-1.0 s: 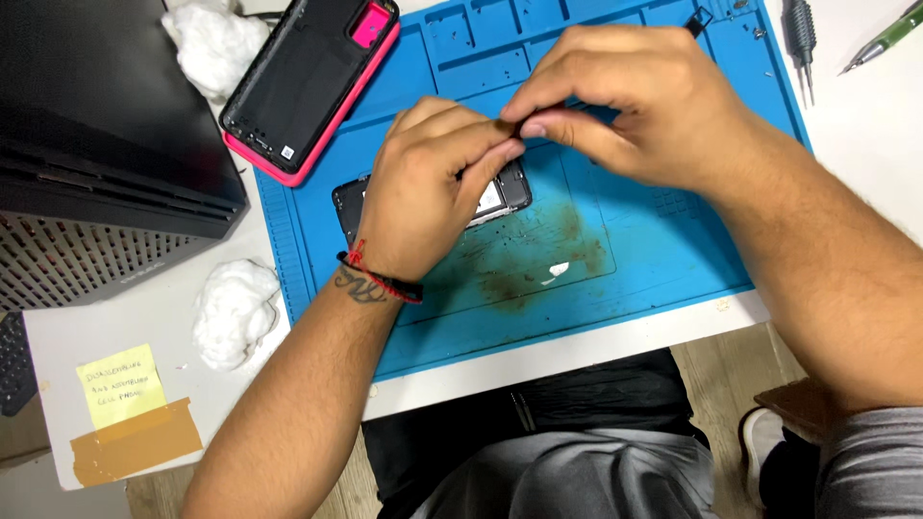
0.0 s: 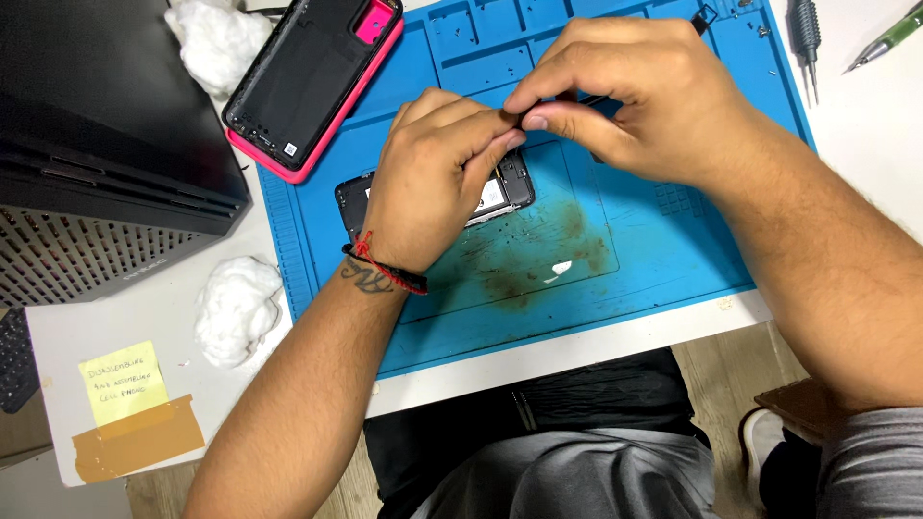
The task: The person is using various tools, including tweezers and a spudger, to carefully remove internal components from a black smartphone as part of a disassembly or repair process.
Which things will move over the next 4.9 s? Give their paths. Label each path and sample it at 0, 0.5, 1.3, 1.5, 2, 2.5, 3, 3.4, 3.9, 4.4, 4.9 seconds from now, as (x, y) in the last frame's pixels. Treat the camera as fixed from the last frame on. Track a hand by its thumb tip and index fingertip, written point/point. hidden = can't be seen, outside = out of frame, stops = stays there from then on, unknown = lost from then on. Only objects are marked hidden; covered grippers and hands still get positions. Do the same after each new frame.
thin black stick tool (spudger): (512, 120) (498, 137) (497, 134) (498, 135) (500, 138) (510, 126) (520, 113) (461, 85) (424, 82) (427, 88) (434, 93)
metal tweezers with black grip: (594, 99) (594, 99) (594, 99) (594, 99) (594, 99) (594, 99) (594, 99) (594, 99) (606, 101) (659, 7) (637, 14)
left hand: (519, 137)/(519, 137) (537, 151)/(519, 129) (541, 145)/(523, 119) (528, 136)/(508, 149) (539, 148)/(530, 126) (518, 132)/(523, 135) (528, 133)/(521, 134) (478, 98)/(493, 95) (434, 101)/(451, 99) (437, 104)/(453, 102) (443, 113)/(455, 109)
right hand: (519, 109)/(512, 105) (511, 128)/(519, 114) (502, 138)/(533, 116) (498, 146)/(530, 114) (507, 128)/(528, 116) (506, 121)/(533, 110) (504, 131)/(546, 110) (581, 50)/(594, 30) (610, 116)/(600, 102) (663, 18)/(655, 4) (638, 21)/(631, 17)

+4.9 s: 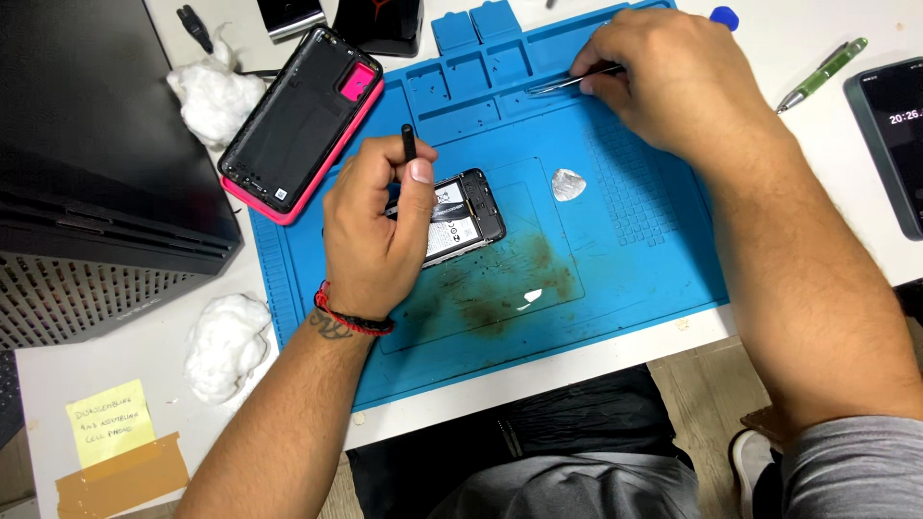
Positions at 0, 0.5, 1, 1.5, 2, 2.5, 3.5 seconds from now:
thin black stick tool (spudger): (410, 147) (418, 151) (420, 153) (423, 153) (424, 155) (425, 154) (434, 166)
metal tweezers with black grip: (581, 78) (594, 77) (584, 70) (589, 75) (587, 74) (586, 76) (530, 119)
left hand: (418, 164)/(429, 159) (426, 167)/(436, 161) (428, 169)/(438, 165) (430, 170)/(442, 165) (430, 171)/(442, 165) (430, 171)/(442, 167) (442, 172)/(455, 164)
right hand: (589, 79)/(583, 75) (598, 75)/(592, 69) (590, 70)/(587, 57) (598, 71)/(593, 65) (596, 70)/(593, 61) (595, 70)/(592, 63) (534, 119)/(534, 112)

